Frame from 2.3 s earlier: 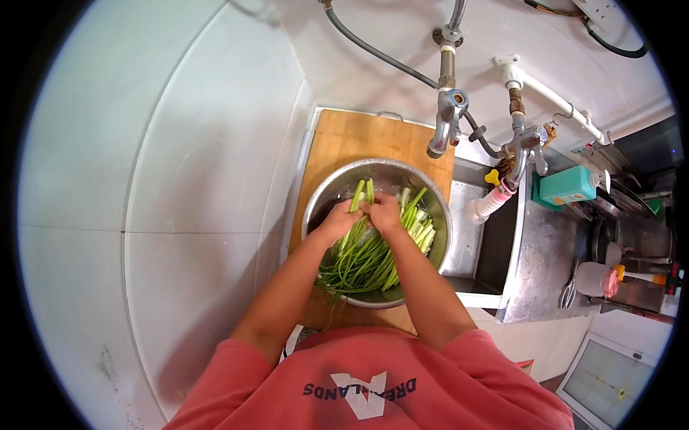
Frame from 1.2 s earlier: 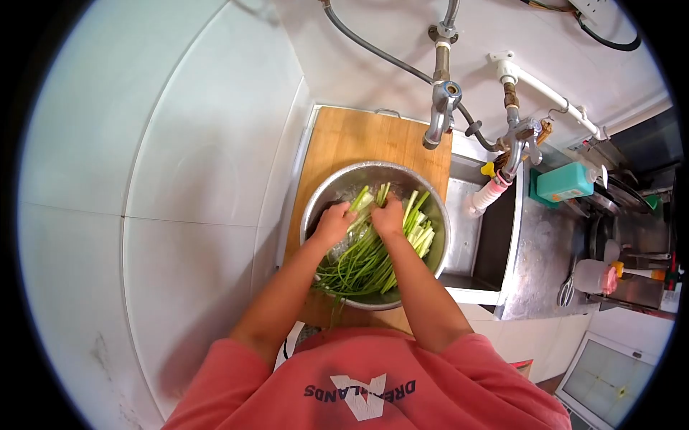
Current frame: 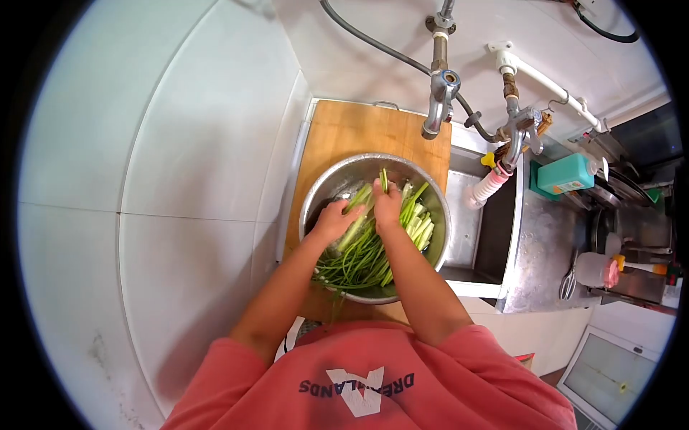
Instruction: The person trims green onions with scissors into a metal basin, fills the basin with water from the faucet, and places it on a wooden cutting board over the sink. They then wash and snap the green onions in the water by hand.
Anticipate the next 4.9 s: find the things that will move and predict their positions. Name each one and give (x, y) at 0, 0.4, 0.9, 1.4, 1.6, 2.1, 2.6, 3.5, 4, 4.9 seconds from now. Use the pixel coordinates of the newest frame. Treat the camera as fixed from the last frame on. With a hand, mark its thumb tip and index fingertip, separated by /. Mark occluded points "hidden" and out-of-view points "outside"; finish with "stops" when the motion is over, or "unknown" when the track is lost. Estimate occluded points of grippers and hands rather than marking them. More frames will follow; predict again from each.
bunch of green onions with pale stalks: (350, 223) (349, 213) (346, 217) (352, 231) (350, 236) (348, 237) stops
left hand: (357, 209)/(353, 211) (359, 206)/(356, 211) (354, 215)/(353, 207) (363, 225)/(364, 224) (361, 234)/(361, 230) stops
right hand: (372, 185)/(374, 181) (373, 188)/(368, 198) (360, 198)/(365, 213) (366, 216)/(366, 226) (371, 220)/(370, 228) (375, 213)/(375, 222) (388, 227)/(385, 221) (375, 213)/(379, 216) (376, 212)/(378, 214) (372, 215)/(374, 224)

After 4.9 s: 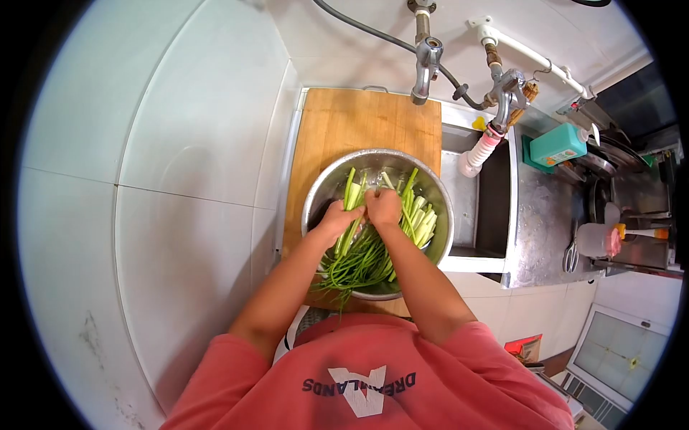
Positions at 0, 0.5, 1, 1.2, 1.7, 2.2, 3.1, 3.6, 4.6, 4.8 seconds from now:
left hand: (361, 210)/(363, 211) (356, 212)/(357, 213) (355, 219)/(358, 218) (355, 215)/(357, 215) (361, 204)/(356, 201) (363, 194)/(360, 202) (360, 206)/(355, 200) (366, 201)/(365, 197) (363, 198)/(362, 196) (371, 205)/(367, 203)
right hand: (369, 193)/(372, 203) (360, 212)/(371, 195) (363, 204)/(372, 197) (367, 195)/(374, 196) (389, 197)/(389, 184) (370, 207)/(379, 202) (375, 203)/(381, 210) (376, 202)/(374, 209) (363, 208)/(363, 209) (359, 212)/(360, 208)

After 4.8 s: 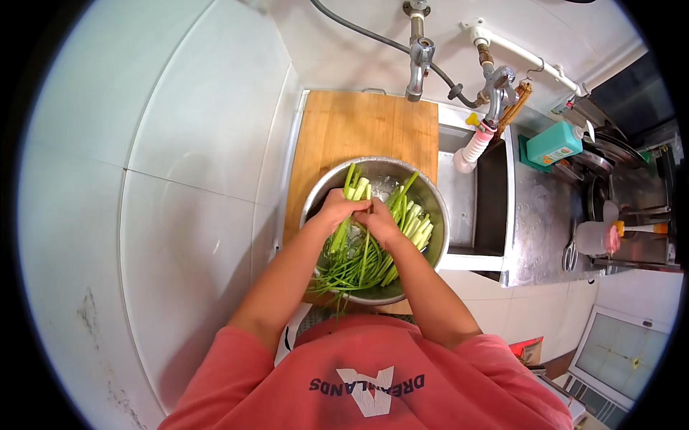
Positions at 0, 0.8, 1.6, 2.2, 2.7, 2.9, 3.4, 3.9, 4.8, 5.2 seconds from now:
bunch of green onions with pale stalks: (346, 215) (341, 210) (359, 217) (364, 224) (351, 220) (352, 221) (350, 210) (359, 212) (345, 186) (341, 200)
left hand: (369, 202)/(365, 201) (359, 205)/(361, 205) (358, 215)/(352, 201) (364, 235)/(360, 220) (365, 228)/(363, 226) (366, 231)/(366, 227) (368, 220)/(362, 215) (383, 207)/(379, 198) (369, 184)/(361, 173) (364, 194)/(354, 183)
right hand: (357, 210)/(359, 206) (373, 201)/(368, 205) (384, 219)/(383, 214) (392, 232)/(393, 227) (400, 204)/(410, 189) (389, 196)/(394, 182) (402, 216)/(401, 192) (364, 228)/(372, 192) (384, 229)/(379, 217) (383, 227)/(379, 216)

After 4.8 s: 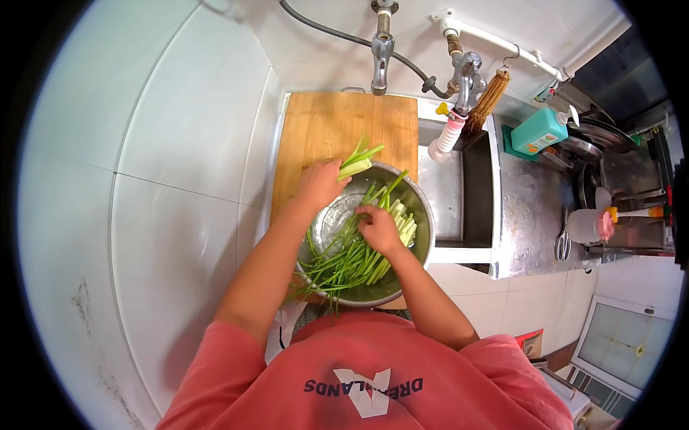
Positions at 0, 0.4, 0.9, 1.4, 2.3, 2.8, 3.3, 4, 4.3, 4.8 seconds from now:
bunch of green onions with pale stalks: (323, 183) (319, 196) (348, 145) (348, 158) (340, 158) stops
bunch of thin green onion stalks: hidden hidden hidden hidden (349, 226) (340, 228) (326, 215) (336, 237) (335, 227) (336, 229)
left hand: (346, 180)/(339, 169) (341, 190)/(330, 179) (367, 152)/(369, 140) (358, 161)/(360, 152) (347, 235)/(344, 239) (343, 230)/(332, 227) (336, 216)/(331, 217) (334, 243)/(328, 244) (339, 227)/(332, 229) (343, 230)/(337, 232)
right hand: (363, 224)/(358, 212) (362, 221)/(358, 211) (362, 223)/(357, 216) (382, 205)/(386, 198) (355, 202)/(360, 207) (367, 230)/(359, 221) (359, 230)/(356, 222) (350, 207)/(352, 219) (345, 210)/(343, 219) (351, 208)/(360, 209)

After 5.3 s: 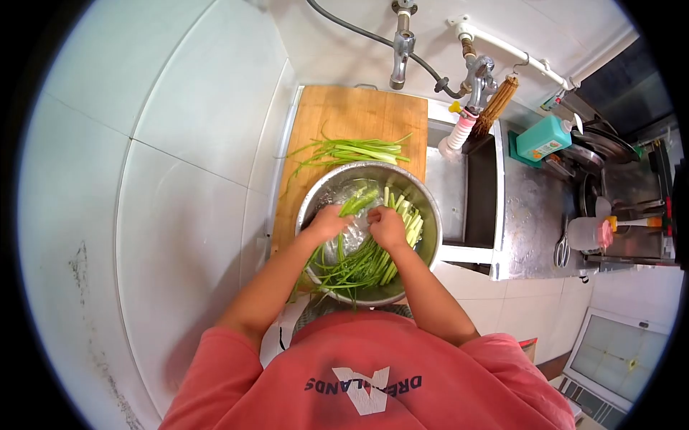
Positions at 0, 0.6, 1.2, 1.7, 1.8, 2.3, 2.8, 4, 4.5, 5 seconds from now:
bunch of thin green onion stalks: (339, 217) (340, 222) (347, 220) (348, 218) (347, 217) (350, 214) (356, 212) (364, 204) (366, 204) (360, 197)
left hand: (354, 219)/(350, 220) (354, 216)/(351, 229) (357, 227)/(348, 232) (345, 230)/(336, 231) (338, 233)/(331, 230) (331, 218)/(333, 204) (335, 226)/(339, 208) (370, 203)/(368, 196) (365, 211)/(358, 193) (355, 203)/(352, 196)
right hand: (371, 221)/(372, 217) (361, 195)/(353, 206) (358, 206)/(365, 202) (356, 222)/(358, 207) (360, 218)/(364, 204) (375, 202)/(374, 190) (383, 216)/(379, 198) (392, 213)/(396, 199) (395, 211)/(398, 202) (392, 211)/(393, 197)

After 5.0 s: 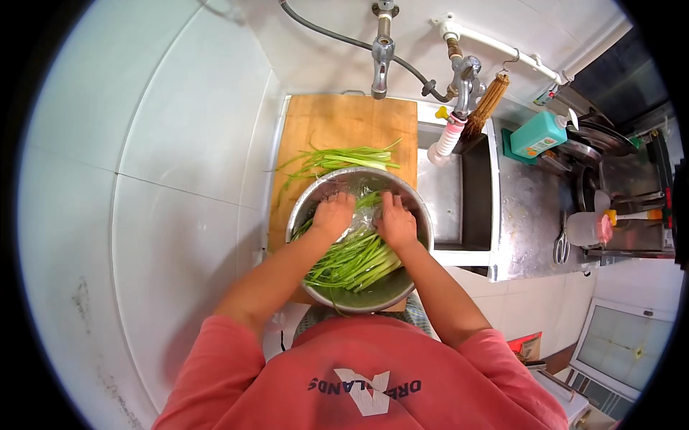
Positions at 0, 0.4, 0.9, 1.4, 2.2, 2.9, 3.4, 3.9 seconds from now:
bunch of thin green onion stalks: (351, 207) (353, 219) (349, 220) (348, 207) (348, 204) (332, 157) stops
small pale green onion bunch: hidden hidden hidden hidden hidden hidden (342, 239) (336, 216)
left hand: (346, 213)/(344, 206) (346, 226)/(345, 216) (366, 228)/(358, 235) (343, 218)/(344, 204) (343, 208)/(347, 195) (332, 161)/(339, 149) (351, 234)/(341, 234) (356, 216)/(351, 210)
right hand: (384, 220)/(384, 206) (388, 223)/(388, 209) (363, 208)/(362, 213) (384, 194)/(388, 195) (384, 191)/(386, 193) (371, 201)/(370, 196) (378, 228)/(378, 212) (379, 228)/(382, 213)

